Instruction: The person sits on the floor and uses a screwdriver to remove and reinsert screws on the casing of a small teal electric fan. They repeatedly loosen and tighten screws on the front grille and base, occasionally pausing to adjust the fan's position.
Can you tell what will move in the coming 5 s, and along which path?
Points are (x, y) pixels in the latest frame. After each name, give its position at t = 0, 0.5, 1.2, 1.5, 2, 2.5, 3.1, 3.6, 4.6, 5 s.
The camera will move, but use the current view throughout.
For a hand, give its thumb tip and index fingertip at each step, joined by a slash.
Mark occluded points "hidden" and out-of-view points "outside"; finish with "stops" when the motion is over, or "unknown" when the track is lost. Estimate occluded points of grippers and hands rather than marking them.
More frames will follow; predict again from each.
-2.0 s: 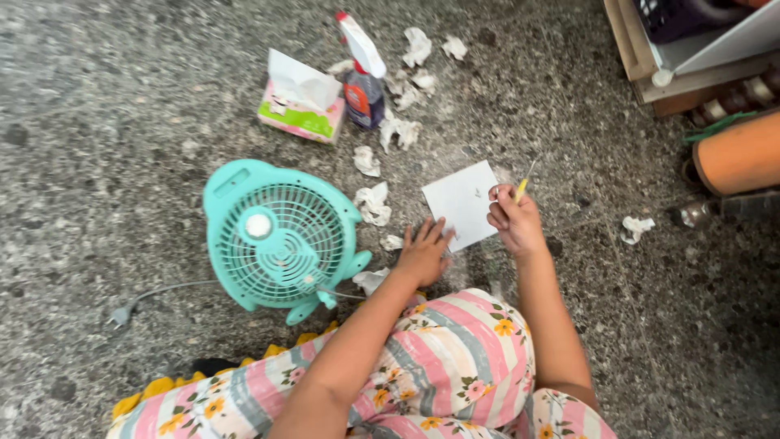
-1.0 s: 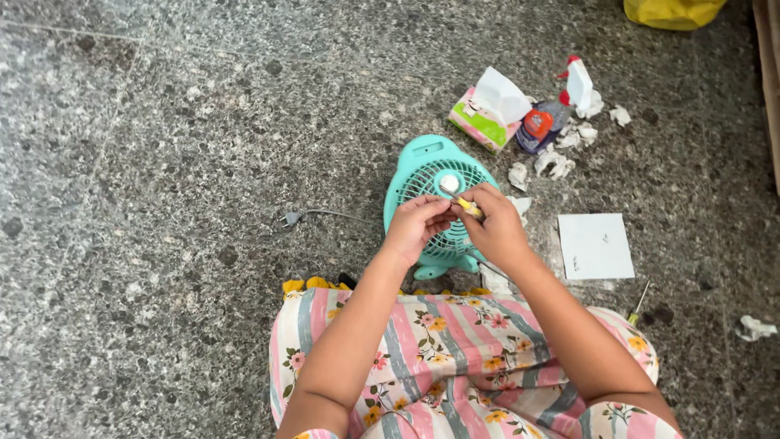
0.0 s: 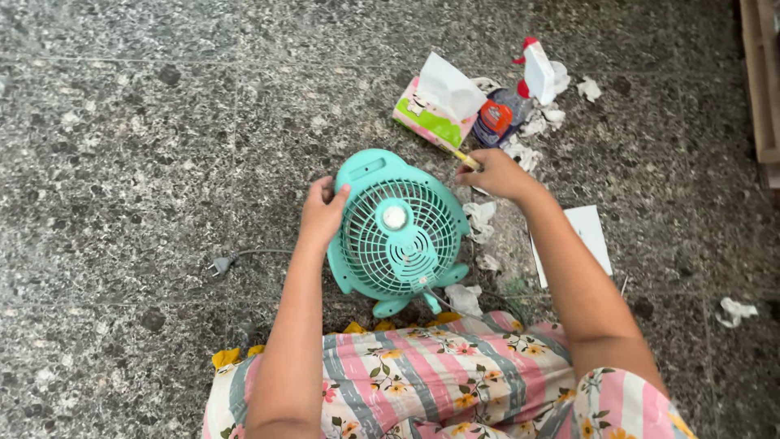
short yellow-handled screwdriver: (464, 159) (441, 166) (431, 160) (435, 157) (493, 185) (501, 219) (501, 219) hidden hidden hidden
long screwdriver with yellow-green handle: (623, 288) (623, 288) (623, 288) (623, 288) (623, 288) (623, 280) (624, 270) (488, 207) (445, 192) (441, 190)
left hand: (347, 187)/(331, 179) (352, 190)/(332, 178) (349, 195)/(334, 179) (347, 197)/(336, 179) (347, 199)/(337, 181) (338, 192)/(332, 187) (332, 193)/(319, 191) (336, 164)/(328, 163) (359, 165)/(350, 160) (360, 165)/(352, 160)
right hand: (459, 181)/(460, 177) (435, 183)/(437, 179) (430, 182)/(438, 174) (430, 185)/(431, 172) (482, 200)/(490, 201) (558, 232)/(556, 220) (611, 276)/(618, 278) (481, 204)/(479, 195) (452, 204)/(450, 194) (448, 201)/(446, 193)

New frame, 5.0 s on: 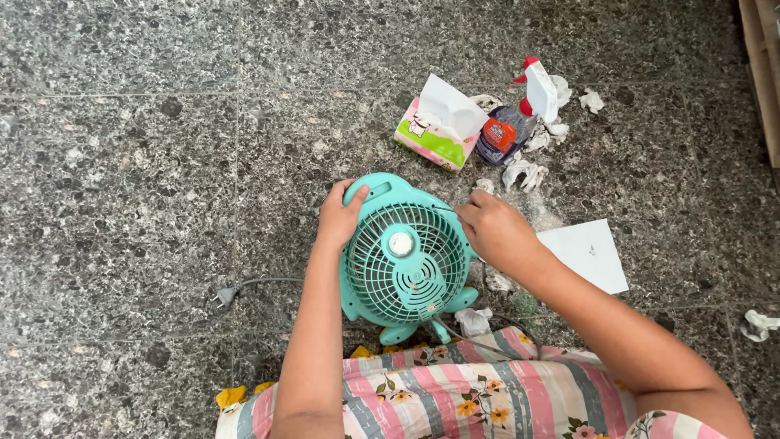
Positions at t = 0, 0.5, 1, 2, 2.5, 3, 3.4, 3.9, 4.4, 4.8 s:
small teal electric fan: (406, 257) (406, 258) (407, 270) (429, 304) stops
long screwdriver with yellow-green handle: (451, 210) (441, 208) (421, 255) (373, 320) (374, 296) (351, 339) (373, 308) (351, 341) (364, 326) (380, 313)
left hand: (366, 188)/(356, 182) (365, 187)/(355, 182) (342, 223)/(330, 216) (395, 243)/(394, 244) (404, 254)/(408, 246) (397, 252)/(387, 253) (396, 254)/(395, 242) (408, 252)/(412, 247) stops
right hand: (460, 222)/(457, 213) (453, 213)/(453, 206) (433, 211)/(443, 213) (423, 251)/(440, 252) (421, 230)/(421, 236) (445, 264)/(442, 255) (424, 239)/(444, 251) (436, 263)/(427, 250) (443, 261)/(440, 253) (430, 244)/(444, 246)

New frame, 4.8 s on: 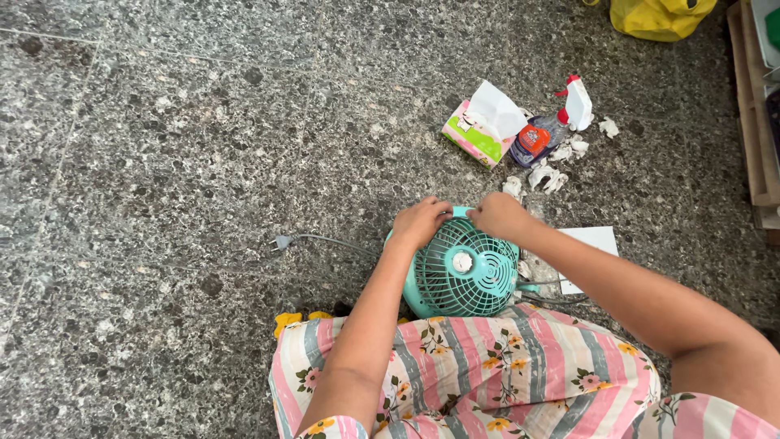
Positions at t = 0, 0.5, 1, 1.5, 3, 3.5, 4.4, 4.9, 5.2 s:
long screwdriver with yellow-green handle: (462, 216) (456, 214) (458, 213) (456, 215) (458, 210) (442, 219) (442, 225) stops
left hand: (450, 216)/(450, 211) (439, 214)/(424, 221) (440, 215)/(426, 216) (441, 215)/(428, 215) (432, 216)/(419, 220) (432, 216)/(418, 220) (424, 221)/(423, 224) (427, 225)/(432, 213) (439, 233)/(441, 222)
right hand: (468, 212)/(478, 217) (479, 228)/(478, 220) (464, 211)/(471, 203) (463, 219)/(477, 220) (455, 217)/(460, 206) (453, 226)/(463, 217) (466, 245)/(462, 235) (455, 222)/(465, 235) (450, 222)/(451, 237)

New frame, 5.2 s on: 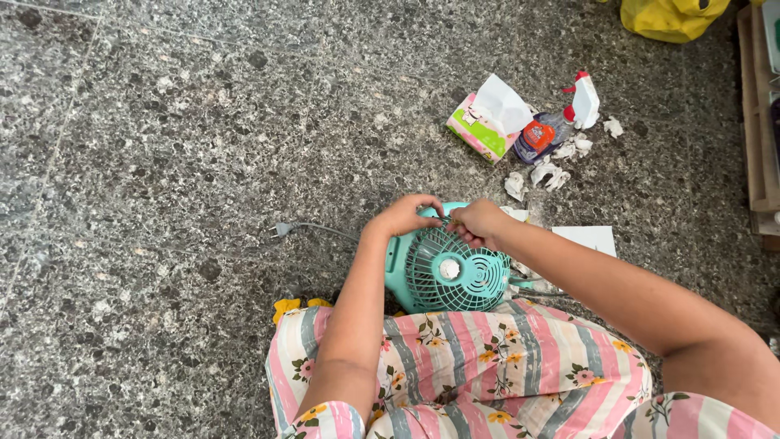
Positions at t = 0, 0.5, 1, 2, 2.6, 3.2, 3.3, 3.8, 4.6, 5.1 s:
small teal electric fan: (447, 261) (454, 260) (453, 261) (454, 260) (455, 261) (452, 261) (452, 260) (452, 259) (446, 250) (450, 239)
long screwdriver with yellow-green handle: (447, 219) (447, 217) (453, 216) (450, 215) (453, 214) (448, 215) (449, 214) (438, 213) (648, 248) (613, 268)
left hand: (438, 227)/(441, 216) (443, 225)/(444, 217) (443, 223)/(446, 217) (445, 221)/(445, 215) (446, 224)/(447, 218) (423, 219)/(428, 211) (422, 219)/(429, 209) (423, 218)/(431, 205) (414, 207)/(395, 189) (409, 232)/(398, 235)
right hand: (449, 216)/(450, 231) (461, 230)/(459, 220) (452, 220)/(468, 217) (465, 222)/(464, 212) (453, 207)/(466, 218) (468, 225)/(469, 218) (462, 223)/(469, 219) (442, 214)/(463, 225) (662, 235)/(658, 234) (600, 265)/(600, 265)

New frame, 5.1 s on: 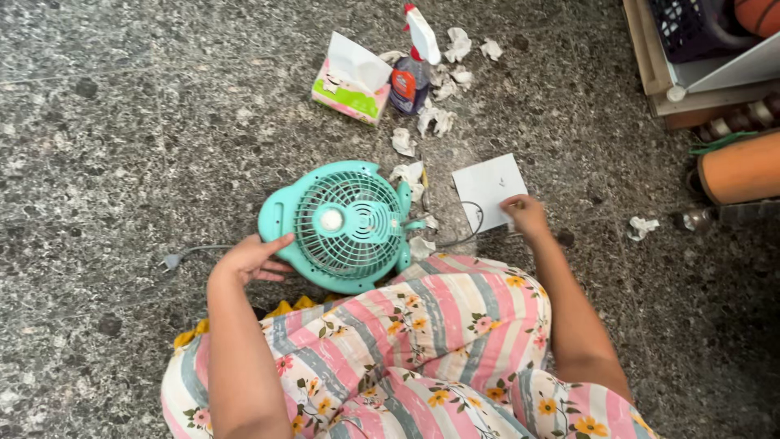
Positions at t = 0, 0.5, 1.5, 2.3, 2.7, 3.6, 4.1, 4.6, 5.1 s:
small teal electric fan: (341, 227) (336, 220) (331, 208) (316, 237) (330, 222) (347, 203) (346, 202) (345, 205) (338, 210)
long screwdriver with yellow-green handle: (517, 205) (491, 223) (335, 252) (299, 246) (286, 246) (280, 247) (277, 242) (276, 243) (332, 239)
left hand: (290, 236)/(289, 239) (280, 218)/(268, 222) (287, 228)/(292, 229) (290, 256)/(287, 252) (287, 245)/(287, 237) (307, 224)/(310, 230) (300, 218)/(309, 228) (301, 221)/(307, 232) (286, 219)/(291, 227)
right hand: (504, 205)/(504, 205) (480, 226)/(486, 223) (328, 255)/(320, 249) (293, 255)/(292, 248) (295, 253)/(297, 248) (294, 254)/(293, 249) (291, 251)/(293, 249) (288, 250)/(279, 243) (311, 242)/(310, 234)

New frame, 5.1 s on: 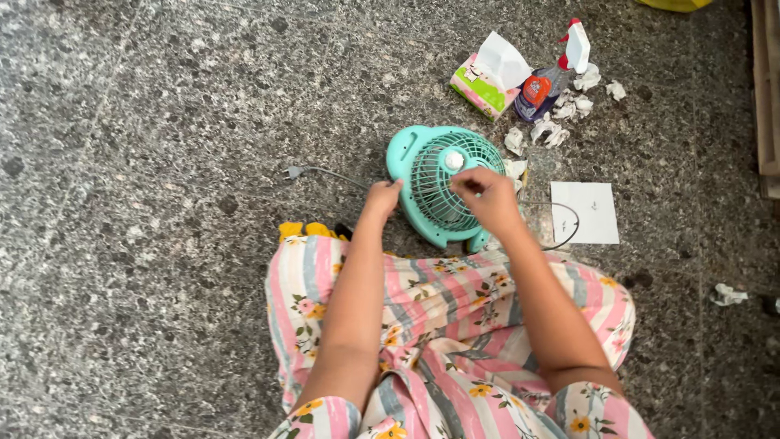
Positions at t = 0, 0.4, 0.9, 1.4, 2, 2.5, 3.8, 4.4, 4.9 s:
long screwdriver with yellow-green handle: (472, 188) (449, 193) (439, 192) (433, 193) (427, 192) (421, 198) (421, 196) (413, 201) (418, 197)
left hand: (401, 180)/(399, 190) (396, 177)/(394, 187) (399, 176)/(398, 186) (401, 178)/(397, 181) (416, 202)/(421, 191) (386, 194)/(384, 181) (414, 202)/(396, 181) (416, 200)/(410, 195) (416, 201)/(411, 195)
right hand: (452, 186)/(454, 179) (436, 191)/(436, 185) (433, 191)/(431, 185) (423, 195)/(432, 189) (418, 206)/(429, 193) (423, 204)/(418, 196) (420, 184)/(437, 198) (428, 212)/(423, 199) (431, 200)/(432, 195)

